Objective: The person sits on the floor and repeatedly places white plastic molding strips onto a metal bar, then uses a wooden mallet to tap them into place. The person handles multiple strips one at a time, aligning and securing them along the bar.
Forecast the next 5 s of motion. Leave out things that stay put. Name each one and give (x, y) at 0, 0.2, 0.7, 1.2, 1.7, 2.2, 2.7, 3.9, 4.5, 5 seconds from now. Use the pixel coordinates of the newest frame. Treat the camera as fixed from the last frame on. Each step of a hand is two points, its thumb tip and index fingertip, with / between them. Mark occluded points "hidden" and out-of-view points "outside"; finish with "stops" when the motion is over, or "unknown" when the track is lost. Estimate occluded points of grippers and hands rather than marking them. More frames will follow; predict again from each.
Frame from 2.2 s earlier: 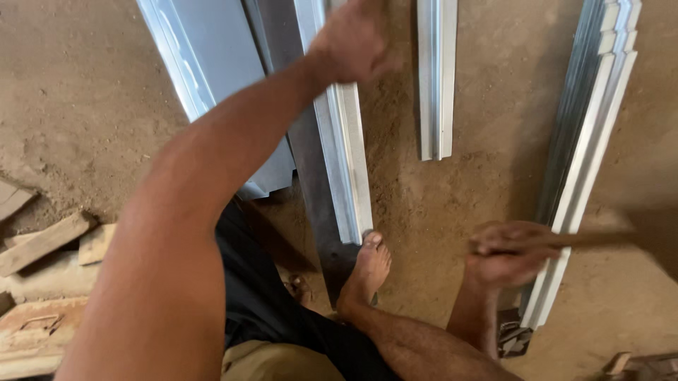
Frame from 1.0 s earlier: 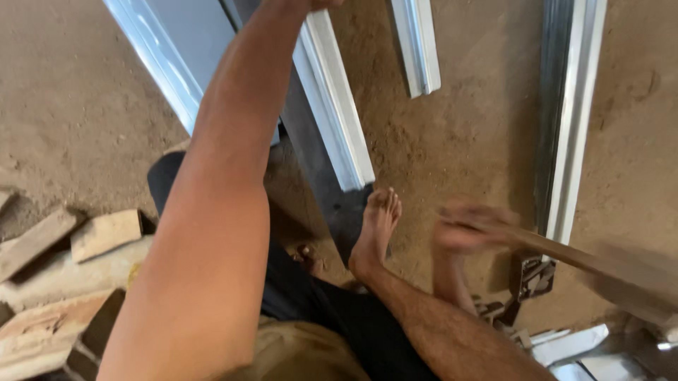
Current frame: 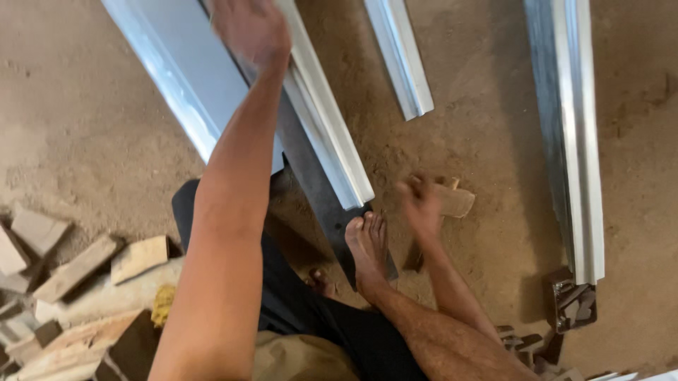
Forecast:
wooden mallet: (445, 204) (445, 204) (445, 204) (445, 204) (445, 204) (445, 204) (445, 204) (448, 201) (441, 207) (585, 271)
silvery-white molding strip: (304, 74) (299, 57) outside outside stops
silvery-white molding strip: (388, 23) (388, 23) (388, 23) (388, 23) outside outside outside (304, 78) (318, 102) (321, 107)
left hand: outside outside outside outside outside outside (272, 14)/outside (365, 84)/(349, 64) (380, 128)/(346, 133) (376, 129)/(343, 138)
right hand: (401, 185)/(414, 173) (327, 169)/(347, 148) (444, 125)/(453, 115) (455, 99)/(462, 94) (423, 100)/(421, 110) (336, 142)/(355, 126) (322, 165)/(345, 130) (426, 215)/(446, 210) (432, 250)/(437, 254) (385, 228)/(390, 240)

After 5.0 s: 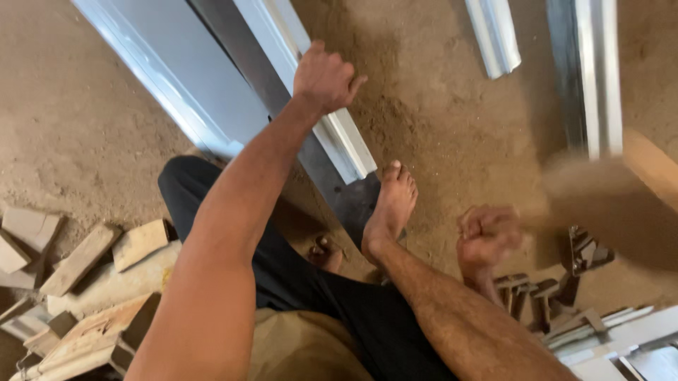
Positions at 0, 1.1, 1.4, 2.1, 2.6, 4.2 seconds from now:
wooden mallet: (604, 212) outside outside outside outside outside
silvery-white molding strip: (297, 58) outside outside outside outside outside
left hand: (363, 80)/(329, 95) outside outside outside outside outside
right hand: (384, 189)/(390, 202) (387, 6)/(377, 22) outside outside outside outside

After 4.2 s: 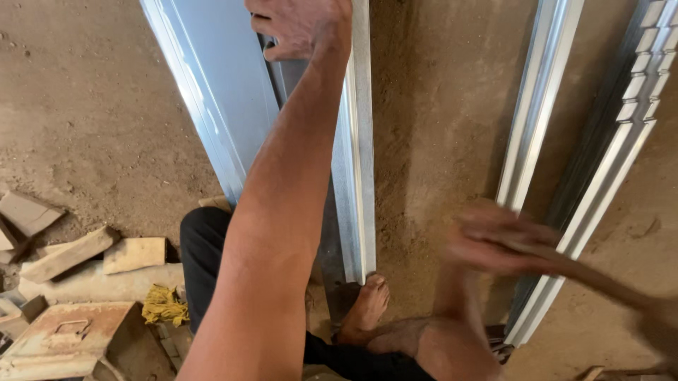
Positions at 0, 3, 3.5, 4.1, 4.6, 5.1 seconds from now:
wooden mallet: (630, 298) outside outside (458, 316) (440, 298) (441, 324)
silvery-white molding strip: (356, 106) hidden hidden (346, 177) (355, 101) (495, 157)
right hand: (492, 222)/(476, 216) (384, 291)/(380, 281) (390, 293)/(378, 282) (392, 293)/(376, 288) (425, 272)/(436, 267) (362, 225)/(392, 200)

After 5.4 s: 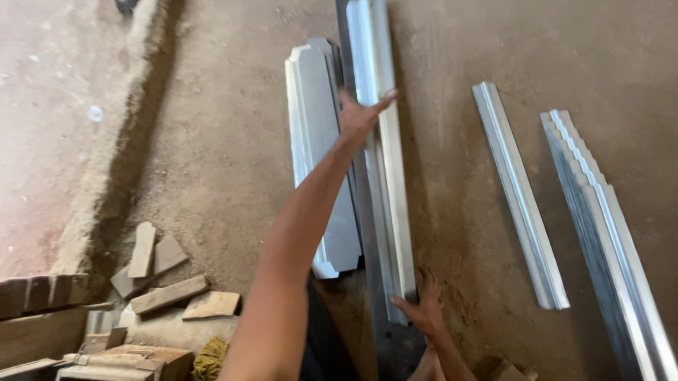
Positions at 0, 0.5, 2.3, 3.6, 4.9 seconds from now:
wooden mallet: (511, 373) (511, 373) (463, 344) (502, 303) (445, 51)
silvery-white molding strip: (383, 153) (381, 192) (393, 223) (392, 197) (392, 191)
left hand: (397, 103)/(345, 91) (401, 166)/(368, 143) (446, 281)/(413, 285) (392, 148)/(368, 141) (362, 130)/(346, 148)
right hand: (392, 295)/(426, 268) (396, 299)/(418, 290) (438, 356)/(440, 356) (491, 347)/(483, 359) (443, 118)/(436, 132)

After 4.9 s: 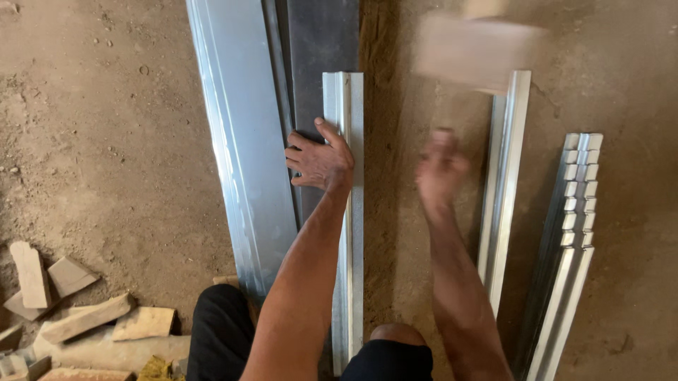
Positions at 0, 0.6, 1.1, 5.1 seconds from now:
wooden mallet: (474, 66) (411, 121) (607, 274) outside
right hand: (436, 147)/(422, 153) (427, 170)/(419, 173) (459, 237)/(442, 227) outside/(366, 374)

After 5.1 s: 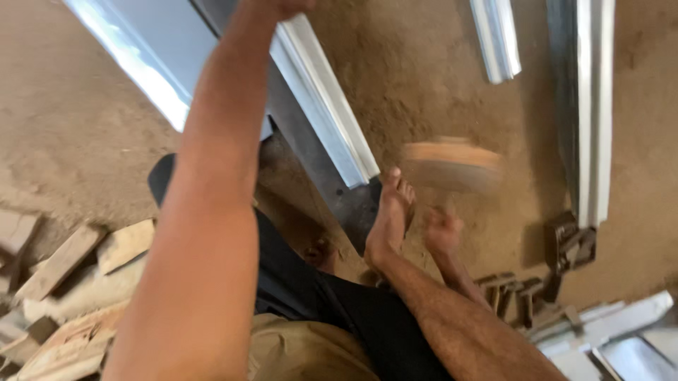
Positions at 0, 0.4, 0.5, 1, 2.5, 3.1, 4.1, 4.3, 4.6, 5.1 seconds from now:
silvery-white molding strip: (490, 16) (490, 16) (490, 16) (490, 16) outside hidden outside stops
silvery-white molding strip: hidden (288, 37) (285, 31) outside outside outside outside stops
right hand: (397, 177)/(392, 186) (437, 178)/(454, 165) (394, 147)/(411, 127) (399, 84)/(419, 52) (466, 38)/(490, 8) (434, 96)/(446, 83) outside outside (412, 139)/(431, 97) (443, 139)/(466, 108)

